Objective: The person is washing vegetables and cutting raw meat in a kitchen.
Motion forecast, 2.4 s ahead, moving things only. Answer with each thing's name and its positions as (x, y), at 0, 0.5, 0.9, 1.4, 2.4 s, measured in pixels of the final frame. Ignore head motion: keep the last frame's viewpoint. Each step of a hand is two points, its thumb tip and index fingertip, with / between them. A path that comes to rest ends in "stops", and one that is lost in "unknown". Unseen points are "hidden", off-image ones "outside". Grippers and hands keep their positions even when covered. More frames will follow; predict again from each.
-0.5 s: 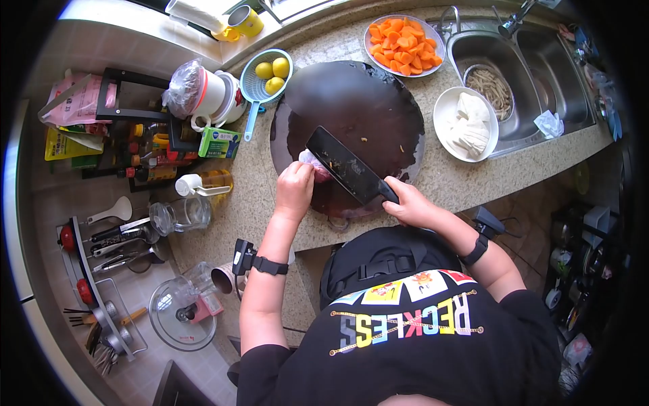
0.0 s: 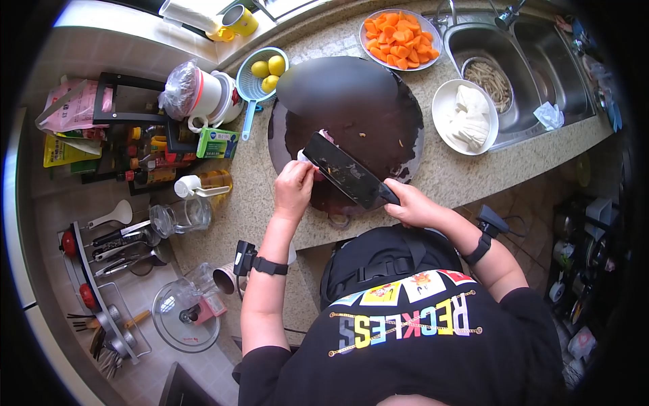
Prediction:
black cleaver: (348, 172) (339, 175) (336, 179) (346, 164) (354, 153)
piece of raw meat: (312, 165) (317, 157) (321, 151) (315, 166) (341, 159)
right hand: (389, 204)/(385, 194) (377, 207)/(373, 198) (372, 211)/(370, 201) (384, 203)/(383, 193) (391, 183)/(392, 173)

